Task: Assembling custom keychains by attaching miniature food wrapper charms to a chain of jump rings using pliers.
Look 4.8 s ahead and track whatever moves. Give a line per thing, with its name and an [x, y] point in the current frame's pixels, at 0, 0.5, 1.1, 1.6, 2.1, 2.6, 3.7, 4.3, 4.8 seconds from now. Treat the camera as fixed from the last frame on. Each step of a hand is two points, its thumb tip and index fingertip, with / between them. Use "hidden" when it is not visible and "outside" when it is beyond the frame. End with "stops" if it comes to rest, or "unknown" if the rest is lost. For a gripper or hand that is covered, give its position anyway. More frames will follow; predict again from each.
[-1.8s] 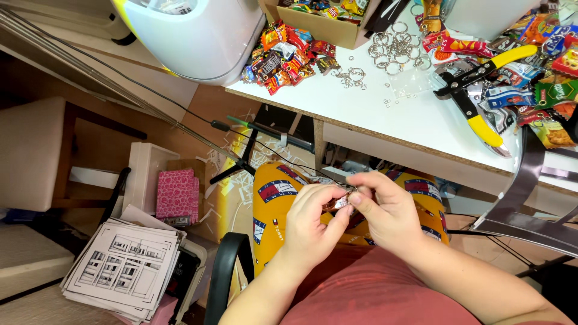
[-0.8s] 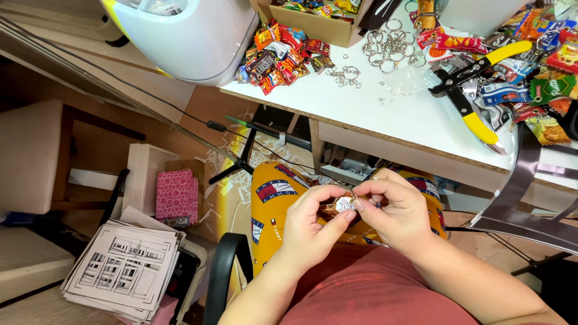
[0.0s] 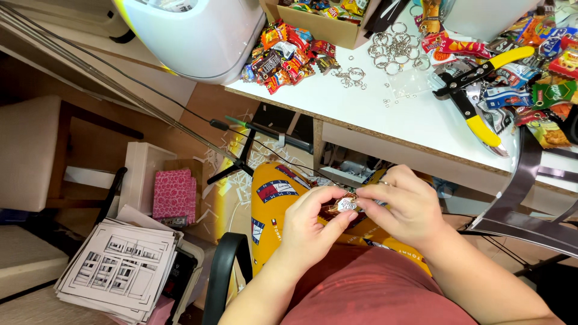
brown and white mini wrapper charm: [343, 206] [343, 206] [345, 201] [348, 200] [352, 202] [352, 205] [323, 203] [320, 189] [322, 185]
silver key ring with chain: [384, 183] [379, 182] [373, 180] [372, 182] [384, 190] [382, 188] [322, 217] hidden hidden
left hand: [353, 211]/[343, 193] [353, 205]/[349, 196] [350, 202]/[347, 199] [348, 202]/[348, 203] [347, 205]/[352, 208] [350, 207]/[350, 209] [322, 186]/[319, 188] [316, 185]/[319, 173] [318, 182]/[315, 167]
right hand: [363, 194]/[362, 193] [359, 200]/[361, 197] [353, 195]/[354, 196] [354, 195]/[349, 199] [357, 196]/[355, 197] [359, 199]/[359, 203] [403, 76]/[400, 68] [365, 86]/[359, 83] [374, 85]/[368, 77]

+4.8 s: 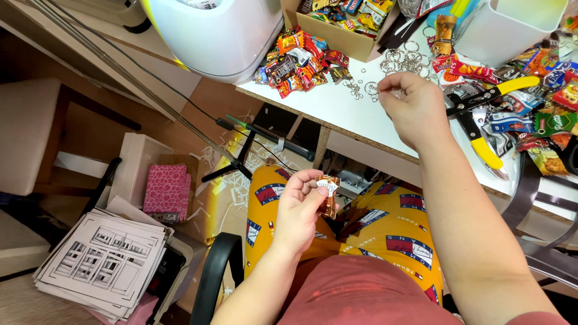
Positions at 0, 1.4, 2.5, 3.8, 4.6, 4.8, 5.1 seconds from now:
brown and white mini wrapper charm: [328, 192] [333, 179] [347, 183] hidden hidden [372, 116] [381, 124]
silver key ring with chain: hidden hidden [374, 154] [350, 172] [437, 116] [462, 113] [456, 115]
left hand: [324, 189]/[322, 174] [333, 178]/[333, 164] [347, 178]/[348, 174] [338, 181]/[342, 184] [387, 140]/[389, 144] [388, 112]/[388, 109] [387, 124]/[376, 108]
right hand: [386, 98]/[381, 90] [380, 97]/[377, 94] [357, 170]/[355, 170] [347, 183]/[349, 178] [413, 128]/[414, 131] [434, 123]/[435, 123] [425, 127]/[428, 127]

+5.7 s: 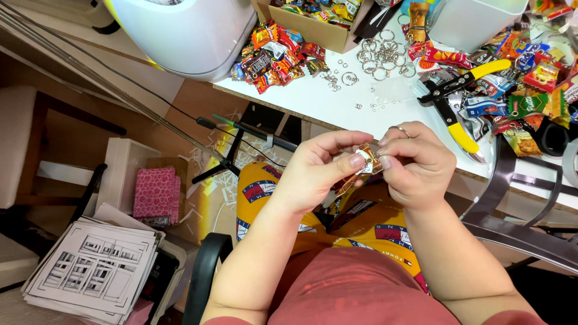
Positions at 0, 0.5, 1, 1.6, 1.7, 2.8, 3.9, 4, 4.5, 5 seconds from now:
brown and white mini wrapper charm: [363, 163] [366, 171] [362, 179] [351, 181] [346, 183] [358, 189] [349, 201] [348, 200] [342, 198] [345, 191]
silver key ring with chain: [402, 132] [411, 147] [401, 172] [395, 159] [386, 154] [395, 170] hidden hidden [371, 182] [374, 184]
left hand: [364, 160]/[368, 139] [366, 167]/[371, 146] [362, 174]/[367, 156] [362, 182]/[356, 164] [366, 181]/[360, 166] [351, 182]/[366, 176] [351, 200]/[355, 195] [350, 198]/[353, 193] [347, 199]/[345, 175] [349, 189]/[342, 154]
right hand: [376, 156]/[383, 155] [374, 161]/[382, 161] [367, 188]/[377, 175] [373, 189]/[369, 177] [370, 182]/[366, 175] [362, 189]/[370, 186] [369, 202]/[359, 194] [366, 195]/[357, 188] [379, 182]/[376, 177] [371, 181]/[375, 174]

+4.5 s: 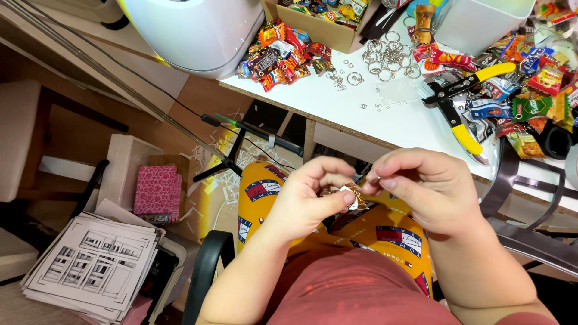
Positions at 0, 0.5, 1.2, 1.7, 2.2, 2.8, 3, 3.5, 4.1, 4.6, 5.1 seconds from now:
brown and white mini wrapper charm: [348, 197] [350, 190] [353, 189] [353, 190] [346, 186] [338, 179] [341, 177] [341, 177] [342, 187] stops
silver key ring with chain: [377, 181] [380, 183] [378, 172] [376, 168] [372, 156] hidden hidden hidden hidden hidden hidden
left hand: [353, 197]/[351, 174] [354, 188]/[348, 153] [357, 189]/[352, 155] [359, 191]/[354, 156] [350, 189]/[342, 151] [345, 180]/[330, 148] [345, 176]/[331, 148] [345, 176]/[332, 153] [344, 184]/[336, 154] stops
right hand: [385, 181]/[382, 176] [378, 180]/[381, 173] [372, 169]/[379, 160] [370, 166]/[376, 158] [370, 152]/[377, 146] [380, 175]/[382, 165] [358, 192]/[356, 180] [355, 174]/[353, 171] [352, 178]/[350, 179] [357, 180]/[354, 180] [351, 181]/[352, 175]

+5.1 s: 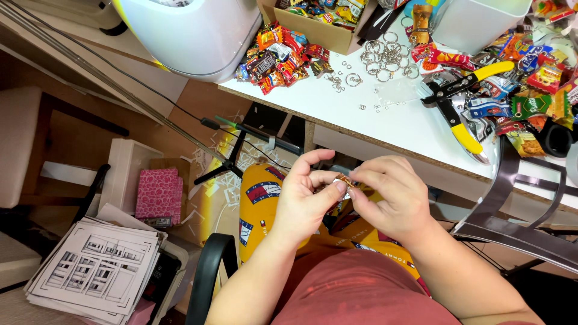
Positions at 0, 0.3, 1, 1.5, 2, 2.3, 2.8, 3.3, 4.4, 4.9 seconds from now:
brown and white mini wrapper charm: [342, 187] [344, 189] [337, 189] [336, 185] [337, 187] [338, 188] [322, 179] [322, 179] [325, 170] [324, 173]
silver key ring with chain: [353, 79] [353, 79] [353, 79] [353, 79] [353, 79] [353, 79] [353, 79] [357, 65] hidden hidden
left hand: [344, 185]/[332, 153] [345, 187]/[335, 155] [339, 181]/[330, 153] [335, 175]/[326, 152] [338, 180]/[328, 153] [339, 178]/[327, 153] [322, 169]/[307, 149] [320, 168]/[307, 149] [322, 158]/[310, 144] [320, 162]/[307, 146]
right hand: [351, 184]/[351, 177] [353, 182]/[349, 182] [345, 182]/[345, 181] [341, 181]/[344, 177] [346, 178]/[346, 177] [345, 179]/[344, 179] [365, 84]/[359, 83] [371, 70]/[364, 67] [386, 71]/[387, 72] [369, 108]/[371, 101]

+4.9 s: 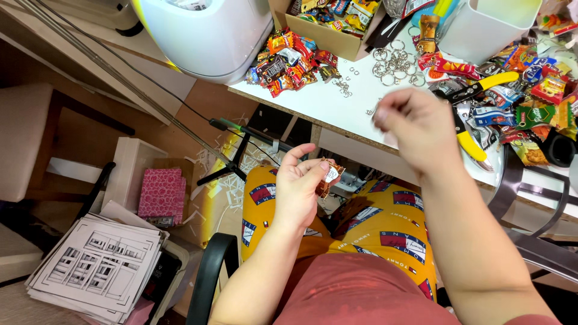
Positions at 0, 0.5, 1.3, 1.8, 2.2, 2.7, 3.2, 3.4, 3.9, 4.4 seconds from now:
brown and white mini wrapper charm: [330, 175] [331, 177] [330, 175] [339, 181] [341, 185] [340, 185] [340, 188] [340, 190] [331, 186] [326, 185]
silver key ring with chain: hidden [352, 177] [356, 176] [351, 173] [352, 169] [354, 166] [356, 155] [352, 158] [326, 201] [321, 200]
left hand: [325, 164]/[313, 148] [329, 168]/[315, 148] [327, 167]/[314, 149] [338, 172]/[326, 153] [339, 175]/[329, 155] [337, 174]/[328, 155] [339, 176]/[330, 157] [338, 179]/[329, 159] [329, 173]/[321, 160] [324, 169]/[316, 157]
right hand: [376, 112]/[378, 106] [349, 177]/[346, 166] [359, 172]/[355, 168] [353, 169]/[347, 171] [353, 165]/[348, 163] [355, 161]/[351, 160] [357, 152]/[352, 151] [352, 156]/[345, 151] [392, 145]/[394, 135] [449, 130]/[470, 123]

